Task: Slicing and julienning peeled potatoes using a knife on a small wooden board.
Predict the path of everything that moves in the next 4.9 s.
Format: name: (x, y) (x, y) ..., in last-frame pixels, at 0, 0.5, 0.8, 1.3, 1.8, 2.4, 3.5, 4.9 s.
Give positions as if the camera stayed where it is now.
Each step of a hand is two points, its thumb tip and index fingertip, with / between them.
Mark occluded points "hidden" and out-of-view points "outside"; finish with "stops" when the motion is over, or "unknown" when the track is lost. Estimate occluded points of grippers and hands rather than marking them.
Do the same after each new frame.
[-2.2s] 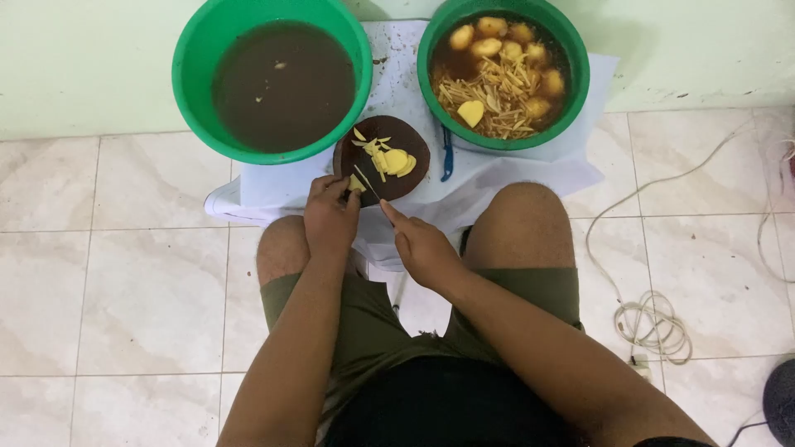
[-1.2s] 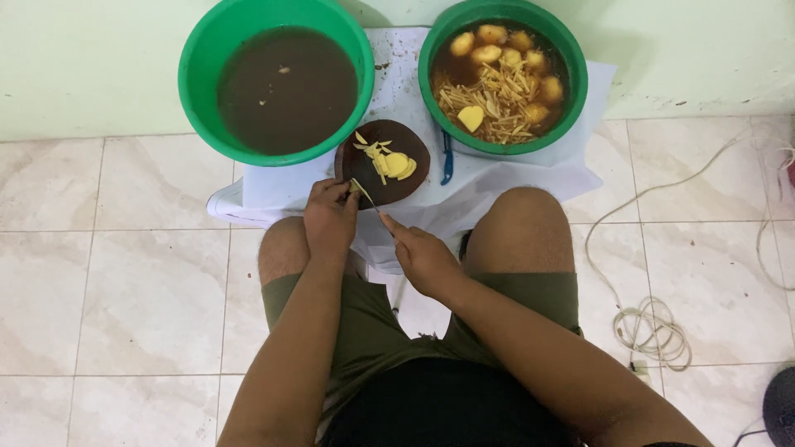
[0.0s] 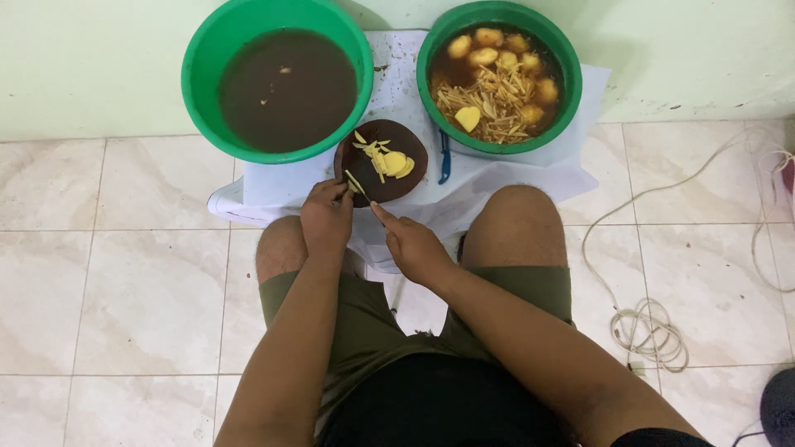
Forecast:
kitchen knife with dark handle: (368, 200) (369, 205) (369, 200) (369, 206) (368, 205) (368, 200) (408, 197) (437, 175)
left hand: (348, 192)/(345, 186) (348, 194)/(347, 188) (347, 192)/(345, 188) (346, 193)/(346, 189) (348, 192)/(345, 188) (349, 190)/(345, 186) (364, 176)/(356, 157) (386, 176)/(386, 162)
right hand: (392, 231)/(374, 205) (393, 234)/(377, 210) (394, 230)/(375, 204) (392, 235)/(376, 212) (392, 234)/(374, 208) (386, 228)/(371, 200) (429, 228)/(428, 208) (451, 212)/(452, 189)

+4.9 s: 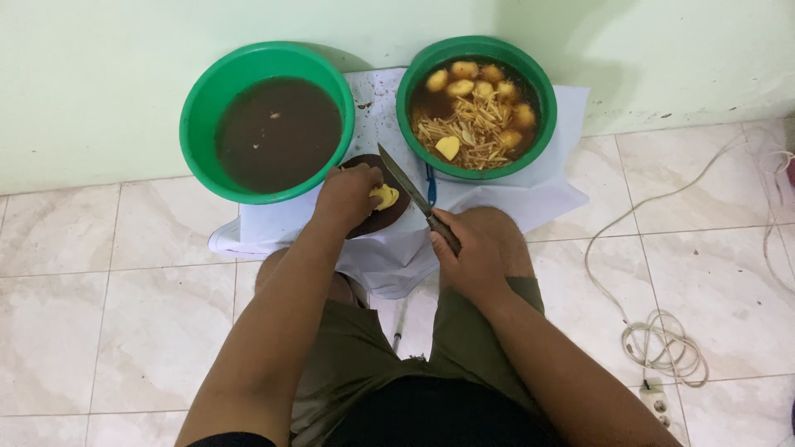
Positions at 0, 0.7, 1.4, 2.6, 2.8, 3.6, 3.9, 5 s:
kitchen knife with dark handle: (417, 197) (419, 199) (419, 201) (380, 235) (378, 237) (377, 232) (377, 235) (370, 233)
yellow potato slice: (378, 195) (365, 191) (343, 218) (358, 220) stops
left hand: (376, 199)/(376, 186) (376, 197)/(371, 192) (332, 216)/(328, 212) (362, 230)/(353, 218) (362, 230)/(354, 218) (358, 230)/(352, 218) stops
right hand: (432, 233)/(433, 210) (436, 232)/(435, 209) (435, 234)/(435, 209) (409, 272)/(389, 244) (409, 277)/(389, 249) (402, 266)/(385, 239) (402, 272)/(385, 244) (393, 265)/(377, 238)

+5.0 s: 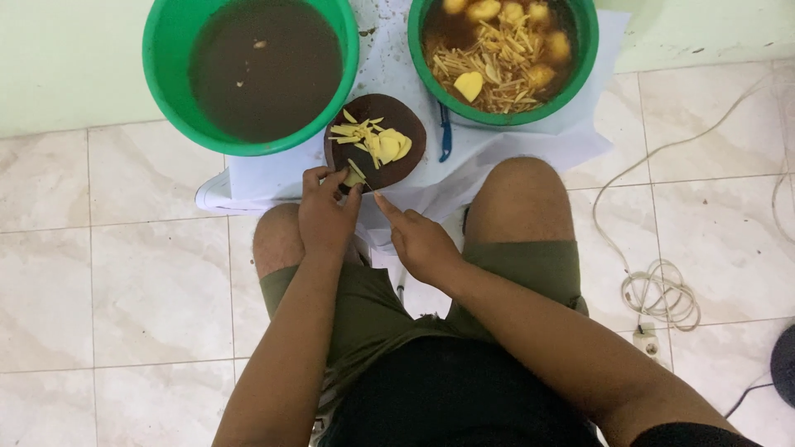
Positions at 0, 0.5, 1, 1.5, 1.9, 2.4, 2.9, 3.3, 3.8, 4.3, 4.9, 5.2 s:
left hand: (357, 189)/(343, 173) (353, 187)/(344, 174) (351, 186)/(340, 175) (351, 188)/(341, 177) (348, 186)/(340, 177) (345, 186)/(338, 179) (346, 185)/(339, 180) (344, 185)/(339, 180) (344, 185)/(337, 180) (342, 185)/(336, 180) (340, 187)/(335, 182) (340, 180)/(332, 178)
right hand: (398, 226)/(379, 195) (404, 232)/(383, 203) (396, 223)/(376, 193) (396, 229)/(375, 200) (396, 226)/(376, 196) (389, 223)/(368, 194) (398, 230)/(375, 201) (392, 228)/(370, 201) (395, 229)/(372, 200) (387, 225)/(367, 197) (391, 229)/(370, 202) (391, 206)/(368, 175)

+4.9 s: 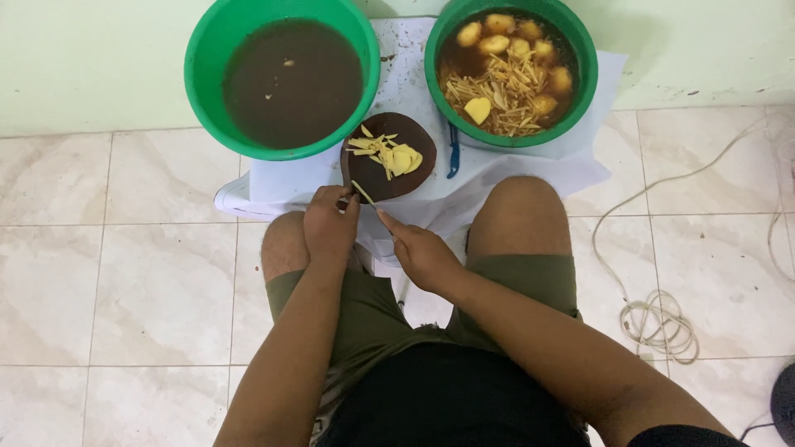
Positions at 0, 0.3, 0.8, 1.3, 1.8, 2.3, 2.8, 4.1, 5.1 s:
kitchen knife with dark handle: (374, 206) (379, 189) (392, 187) (409, 209) (405, 221) (398, 208) (407, 199) (388, 200) (380, 206)
left hand: (353, 200)/(348, 194) (353, 193)/(346, 190) (388, 203)/(383, 177) (384, 170)/(374, 156) (394, 167)/(391, 161) (343, 195)/(338, 192) (353, 190)/(346, 189) (362, 197)/(354, 188) (357, 199)/(353, 193)
right hand: (400, 239)/(382, 213) (402, 218)/(381, 188) (407, 208)/(403, 194) (434, 243)/(429, 222) (424, 245)/(415, 225) (419, 228)/(412, 211) (429, 227)/(416, 203) (416, 229)/(394, 203) (410, 234)/(389, 208)

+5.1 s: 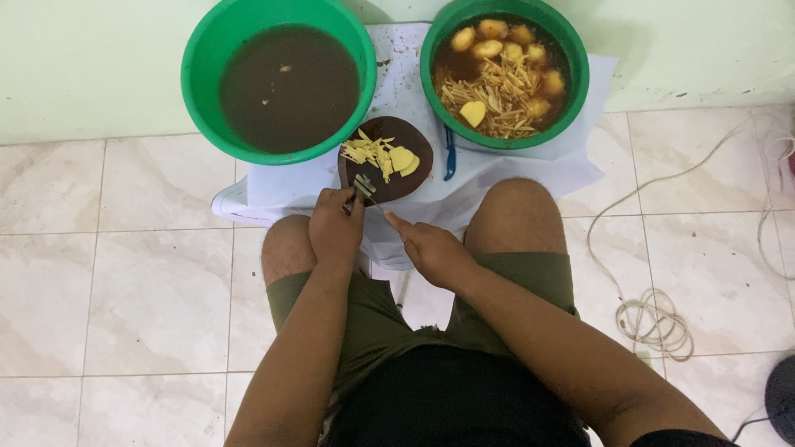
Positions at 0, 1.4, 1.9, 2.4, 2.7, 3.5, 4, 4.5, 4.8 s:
kitchen knife with dark handle: (379, 207) (376, 208) (375, 192) (398, 177) (429, 161) (377, 208) (393, 195) (386, 206) (382, 203)
yellow potato slice: (364, 186) (370, 171) stops
yellow potato slice: (400, 158) (400, 158) (400, 158) (400, 158) (379, 167) (329, 190) (357, 186) stops
left hand: (355, 201)/(351, 195) (355, 200)/(349, 199) (353, 199)/(347, 198) (378, 180)/(375, 171) (395, 171)/(403, 150) (326, 195)/(319, 187) (356, 197)/(350, 182) stops
right hand: (408, 235)/(388, 210) (406, 235)/(384, 212) (402, 219)/(382, 195) (421, 208)/(406, 181) (446, 197)/(435, 166) (403, 221)/(382, 203) (417, 220)/(397, 194) (411, 235)/(394, 212) (406, 232)/(388, 207)

